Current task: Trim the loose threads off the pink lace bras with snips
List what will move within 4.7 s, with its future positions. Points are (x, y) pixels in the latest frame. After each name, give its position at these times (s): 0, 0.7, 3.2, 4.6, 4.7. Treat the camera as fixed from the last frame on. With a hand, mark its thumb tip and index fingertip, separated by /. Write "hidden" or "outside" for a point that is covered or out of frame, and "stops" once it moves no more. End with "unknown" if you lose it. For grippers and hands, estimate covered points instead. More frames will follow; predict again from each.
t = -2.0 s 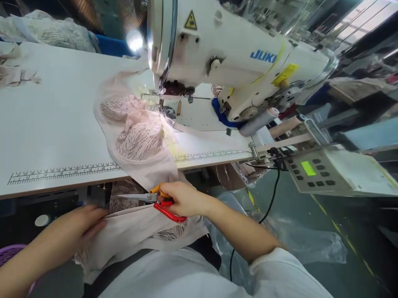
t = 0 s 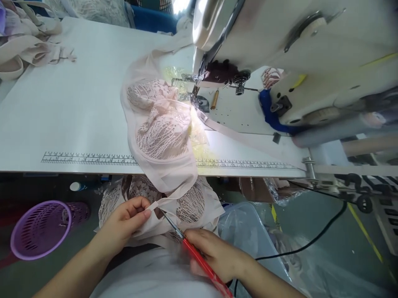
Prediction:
red and orange handled scissors: (185, 242) (177, 238) (189, 227) (226, 202) (225, 200)
pink lace bra: (163, 217) (161, 215) (145, 236) (180, 267) (181, 263)
left hand: (154, 208)/(148, 217) (158, 211)/(151, 220) (91, 230)/(89, 262) (187, 219)/(199, 193) (184, 217)/(193, 189)
right hand: (188, 273)/(197, 256) (173, 260)/(187, 251) (183, 236)/(196, 237) (197, 227)/(202, 211) (195, 224)/(202, 211)

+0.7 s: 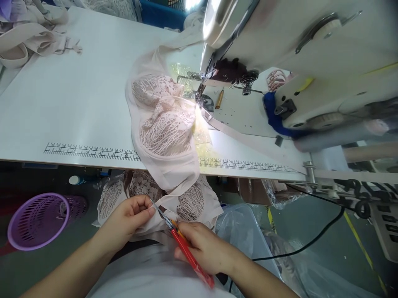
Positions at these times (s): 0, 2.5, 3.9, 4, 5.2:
red and orange handled scissors: (176, 234) (188, 223) (228, 200) (227, 197) (206, 224)
pink lace bra: (160, 211) (145, 230) (180, 261) (181, 257) (164, 243)
left hand: (158, 207)/(150, 215) (93, 221)/(89, 253) (188, 215)/(203, 190) (185, 213)/(196, 186) (180, 206)/(175, 211)
right hand: (171, 256)/(185, 247) (183, 233)/(196, 233) (198, 223)/(203, 208) (196, 220)/(203, 208) (208, 272)/(217, 227)

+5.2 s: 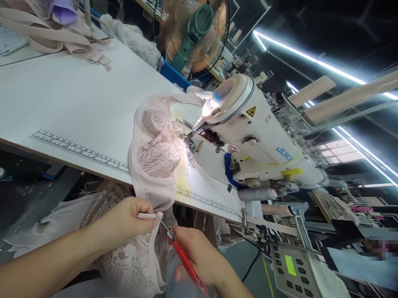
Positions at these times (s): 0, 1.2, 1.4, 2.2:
red and orange handled scissors: (176, 244) (132, 280) (119, 279) (219, 243)
pink lace bra: (134, 261) (90, 270) (80, 271) (139, 252)
left hand: (160, 223)/(151, 228) (109, 218)/(96, 227) (83, 228)/(71, 232) (82, 213)/(90, 198)
right hand: (175, 283)/(181, 251) (140, 271)/(132, 267) (114, 289)/(114, 291) (216, 244)/(215, 242)

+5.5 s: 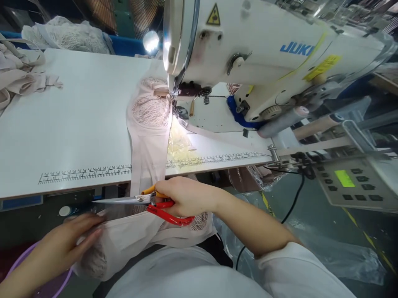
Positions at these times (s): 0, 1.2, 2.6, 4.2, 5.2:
red and orange handled scissors: (151, 201) (129, 195) (165, 229) (172, 225) (205, 194)
pink lace bra: (140, 236) (169, 224) (146, 224) (163, 237) (184, 240)
left hand: (108, 239)/(110, 225) (140, 214)/(130, 217) (137, 214)/(138, 229) (141, 227)/(155, 233) (171, 208)/(175, 183)
right hand: (165, 211)/(167, 204) (146, 203)/(155, 198) (161, 261)/(175, 237) (170, 238)/(188, 226) (181, 208)/(184, 201)

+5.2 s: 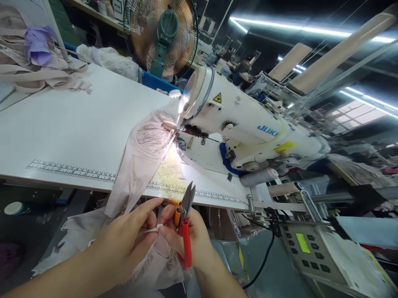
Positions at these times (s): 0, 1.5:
red and orange handled scissors: (184, 222) (169, 245)
pink lace bra: (155, 261) (128, 262)
left hand: (149, 228)/(160, 204) (152, 225)/(139, 233)
right hand: (158, 230)/(163, 224) (155, 269)/(174, 254)

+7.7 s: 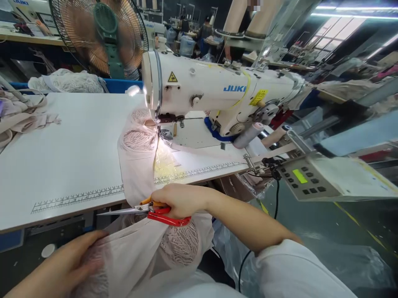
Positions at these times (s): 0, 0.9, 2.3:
red and orange handled scissors: (151, 210) (133, 205) (123, 212)
right hand: (162, 217)/(164, 210) (149, 213)/(154, 203) (140, 216)/(147, 205)

